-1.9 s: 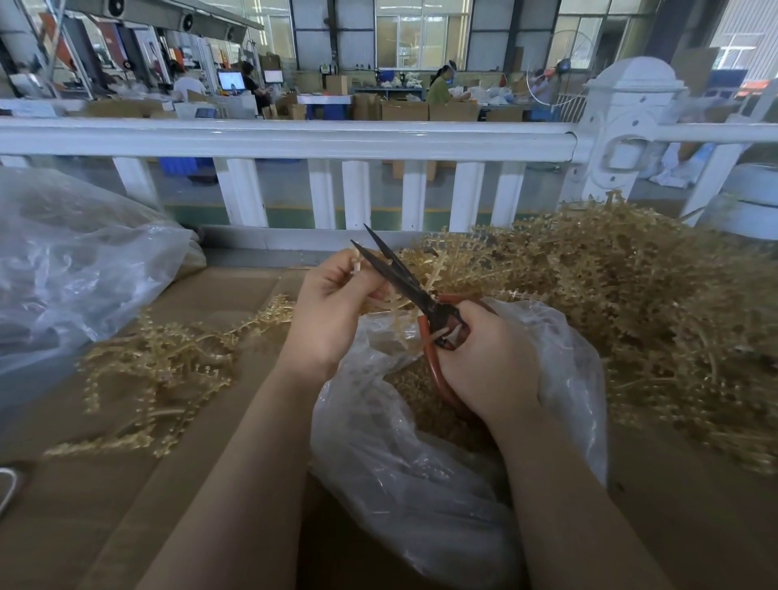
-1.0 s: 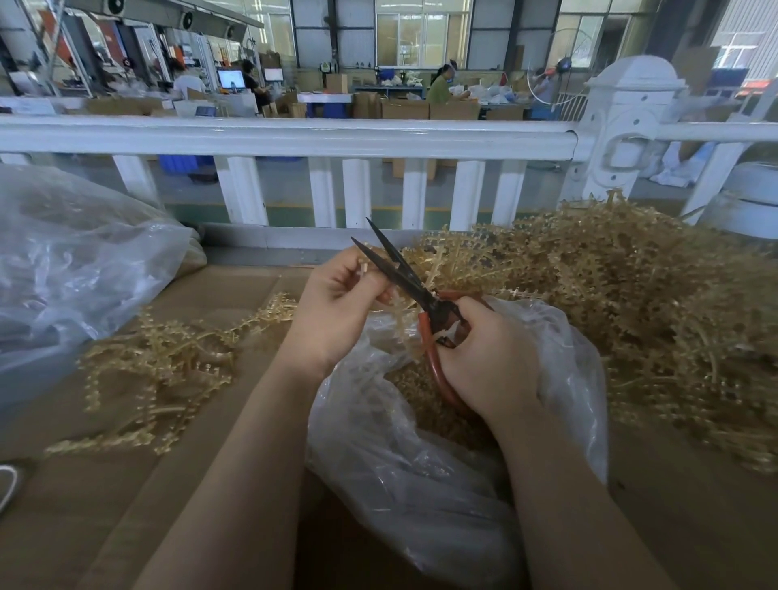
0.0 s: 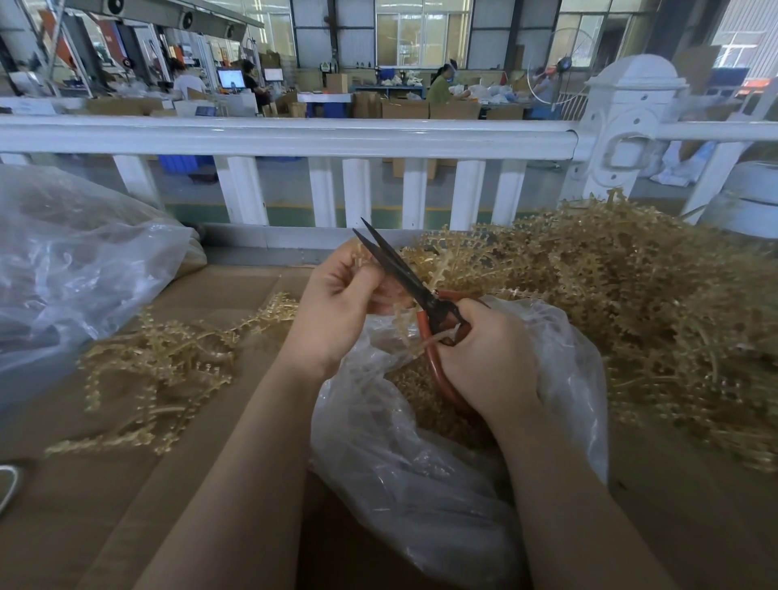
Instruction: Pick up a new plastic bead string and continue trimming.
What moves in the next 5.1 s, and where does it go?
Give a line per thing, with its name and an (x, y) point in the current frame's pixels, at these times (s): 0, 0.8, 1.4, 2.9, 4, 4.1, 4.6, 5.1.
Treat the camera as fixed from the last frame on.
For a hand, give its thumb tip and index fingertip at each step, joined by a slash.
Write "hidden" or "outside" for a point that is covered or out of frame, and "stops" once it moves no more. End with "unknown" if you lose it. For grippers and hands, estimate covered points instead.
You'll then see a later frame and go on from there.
red-handled scissors: (430, 304) (464, 279) (466, 277) (500, 271) (500, 271) (500, 271) (482, 275) (473, 277)
gold plastic bead string: (395, 291) (405, 280) (427, 295) (407, 292) (413, 305) stops
left hand: (379, 258)/(399, 264) (362, 258)/(370, 267) (426, 311)/(427, 298) (387, 285)/(401, 287) (355, 236)/(426, 296) (417, 268)/(427, 297) (435, 308)/(436, 305) (432, 310)/(435, 313)
right hand: (429, 315)/(454, 350) (430, 294)/(429, 320) (427, 302)/(429, 303) (473, 269)/(449, 308) (455, 282)/(448, 303) (454, 283)/(450, 305) (439, 295)/(434, 306) (436, 295)/(431, 312)

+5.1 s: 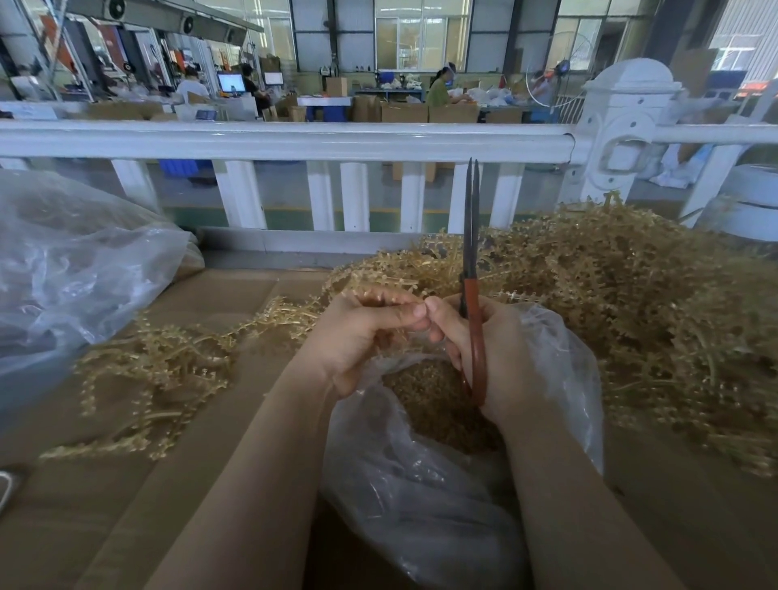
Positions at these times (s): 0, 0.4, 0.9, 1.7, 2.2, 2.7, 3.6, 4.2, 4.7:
red-handled scissors: (469, 281) (461, 284) (428, 305) (428, 308) (426, 310) (424, 314) (423, 312) (444, 293) (458, 283)
gold plastic bead string: (408, 310) (396, 298) (360, 265) (363, 267) (361, 273) (364, 278) (367, 277) (394, 301) (404, 296)
left hand: (429, 314)/(432, 317) (420, 308)/(418, 292) (387, 281)/(385, 265) (388, 276)/(380, 269) (384, 289)/(379, 283) (382, 305)/(383, 299) (388, 297)/(380, 286) (425, 324)/(412, 312) (402, 296)/(400, 265)
right hand: (433, 299)/(428, 316) (420, 299)/(428, 318) (398, 328)/(432, 319) (395, 333)/(439, 345) (392, 334)/(437, 343) (392, 337)/(426, 337) (392, 336)/(421, 346) (413, 308)/(424, 337) (427, 303)/(432, 326)

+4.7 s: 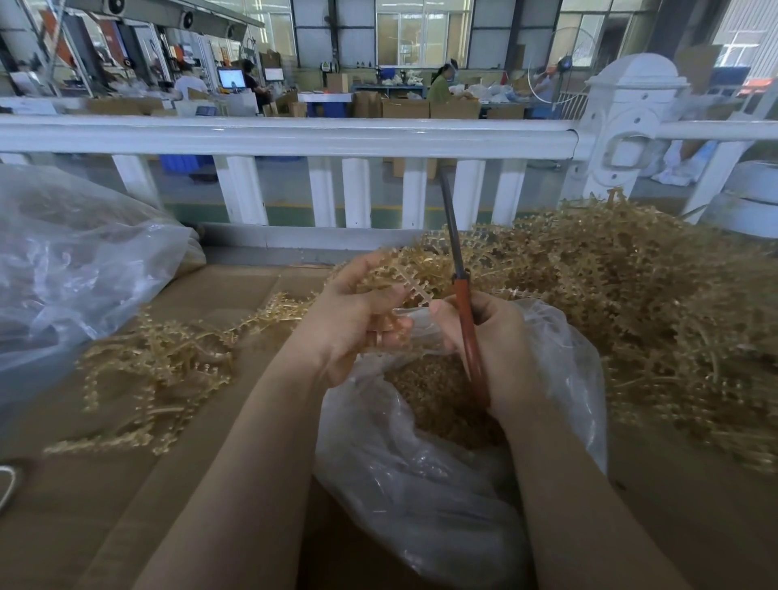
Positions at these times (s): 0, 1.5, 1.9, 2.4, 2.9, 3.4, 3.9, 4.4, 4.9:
red-handled scissors: (461, 280) (429, 307) stops
gold plastic bead string: (406, 292) (384, 301) (383, 299) (382, 302) (383, 302) (384, 302) (384, 303) (384, 303) (374, 297)
left hand: (405, 293)/(403, 261) (378, 283)/(393, 287) (379, 287)/(393, 289) (381, 292)/(393, 292) (388, 295)/(403, 295) (386, 295)/(396, 299) (384, 294)/(395, 297) (384, 295)/(391, 299) (363, 262)/(378, 261)
right hand: (430, 299)/(434, 322) (399, 326)/(447, 342) (400, 328)/(439, 336) (399, 326)/(445, 327) (398, 329)/(440, 327) (401, 328)/(444, 343) (398, 335)/(439, 337) (393, 334)/(441, 343) (394, 335)/(433, 341)

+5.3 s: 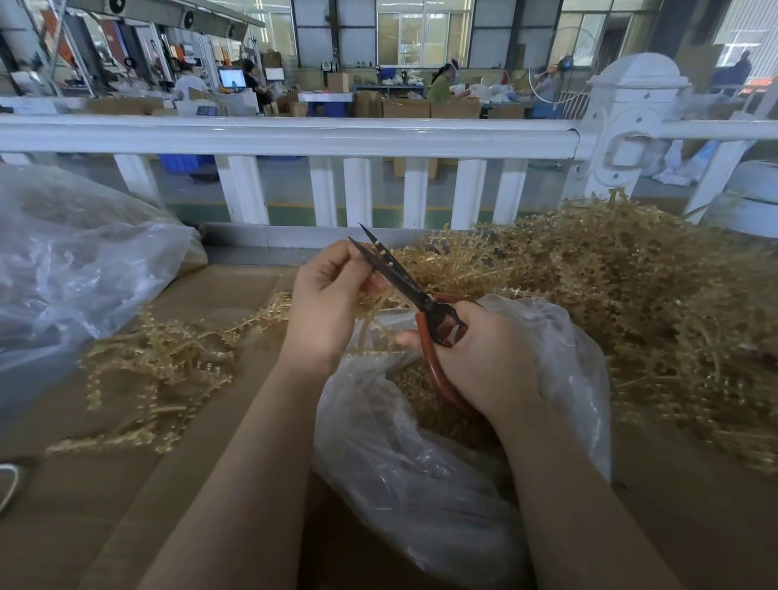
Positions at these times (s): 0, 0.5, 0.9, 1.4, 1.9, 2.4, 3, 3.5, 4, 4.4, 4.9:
red-handled scissors: (429, 308) (429, 306) (433, 303) (434, 302) (440, 296) (450, 288) (465, 278) (441, 292) (427, 308) stops
gold plastic bead string: (378, 304) (385, 308) (391, 309) (394, 311) (393, 307) (407, 295) (359, 227) (330, 239) (352, 243) (357, 252) (366, 252)
left hand: (366, 255)/(387, 265) (374, 268)/(390, 276) (383, 266)/(399, 272) (386, 273)/(402, 280) (376, 265)/(389, 276) (404, 290)/(428, 275) (329, 240)/(343, 241) (358, 261)/(357, 241) (372, 278)/(371, 247) (381, 285)/(381, 265) (382, 281)/(380, 265)
right hand: (396, 335)/(438, 341) (392, 340)/(440, 342) (392, 336)/(435, 339) (397, 331)/(436, 335) (403, 317)/(422, 328) (424, 310)/(428, 323) (430, 297)/(438, 303) (404, 317)/(438, 314) (396, 333)/(430, 318) (396, 333)/(436, 323) (399, 328)/(448, 340)

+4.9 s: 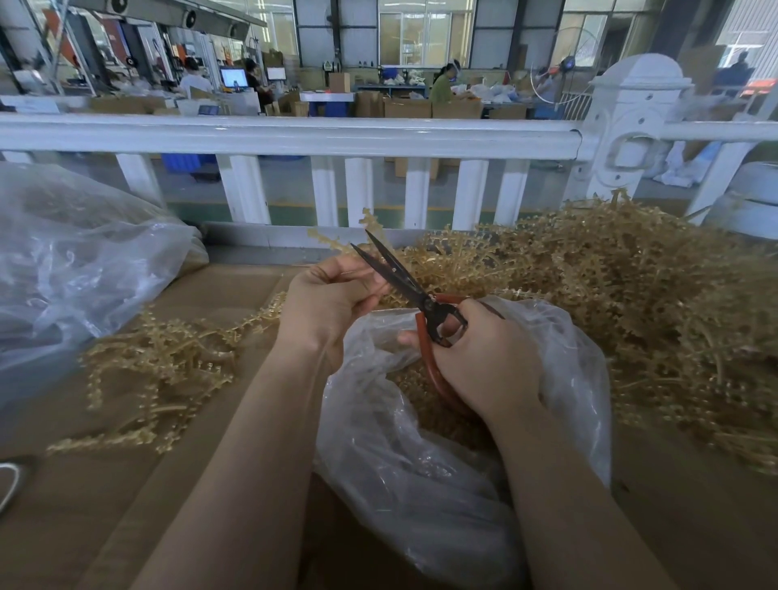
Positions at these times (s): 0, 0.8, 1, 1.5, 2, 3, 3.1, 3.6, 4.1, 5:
red-handled scissors: (429, 308) (430, 306) (429, 306) (430, 307) (440, 293) (433, 302) (434, 301) (432, 304) (432, 305) (453, 283)
gold plastic bead string: (367, 252) (382, 255) (385, 255) (388, 258) (389, 273) (398, 261) (398, 261) (399, 263) (398, 263) (414, 285)
left hand: (384, 281)/(382, 265) (383, 281)/(389, 269) (385, 282)/(391, 271) (386, 292)/(395, 280) (399, 293)/(397, 279) (384, 275)/(394, 279) (384, 276)/(396, 277) (385, 270)/(396, 270) (384, 270)/(401, 272) (416, 302)/(416, 296)
right hand: (400, 328)/(449, 340) (401, 331)/(444, 341) (399, 330)/(439, 335) (400, 331)/(456, 344) (411, 313)/(443, 343) (401, 324)/(436, 317) (402, 324)/(437, 315) (402, 328)/(460, 342) (399, 330)/(450, 347) (432, 299)/(446, 333)

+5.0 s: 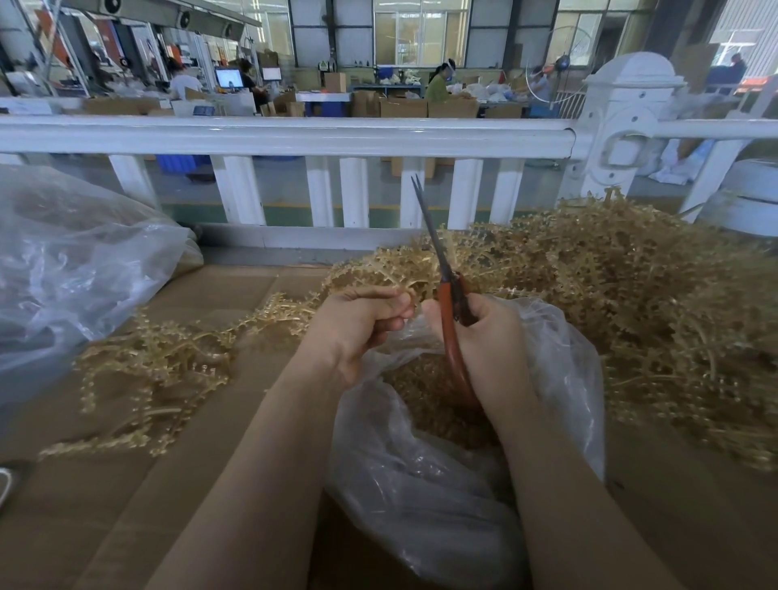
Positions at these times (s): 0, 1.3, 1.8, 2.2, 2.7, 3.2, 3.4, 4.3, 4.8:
red-handled scissors: (447, 282) (426, 305) (427, 305) (426, 304) (438, 289) (432, 293) (430, 293) (428, 302) (427, 303)
left hand: (410, 302)/(410, 296) (377, 281)/(391, 279) (378, 281)/(385, 287) (380, 282)/(388, 288) (388, 288)/(400, 290) (394, 278)/(396, 283) (389, 280)/(395, 281) (375, 279)/(390, 271) (375, 278)/(387, 271)
right hand: (426, 299)/(440, 333) (394, 330)/(452, 339) (397, 328)/(441, 339) (397, 327)/(441, 337) (407, 308)/(434, 337) (417, 315)/(428, 336) (415, 313)/(429, 337) (397, 323)/(438, 327) (394, 325)/(439, 336)

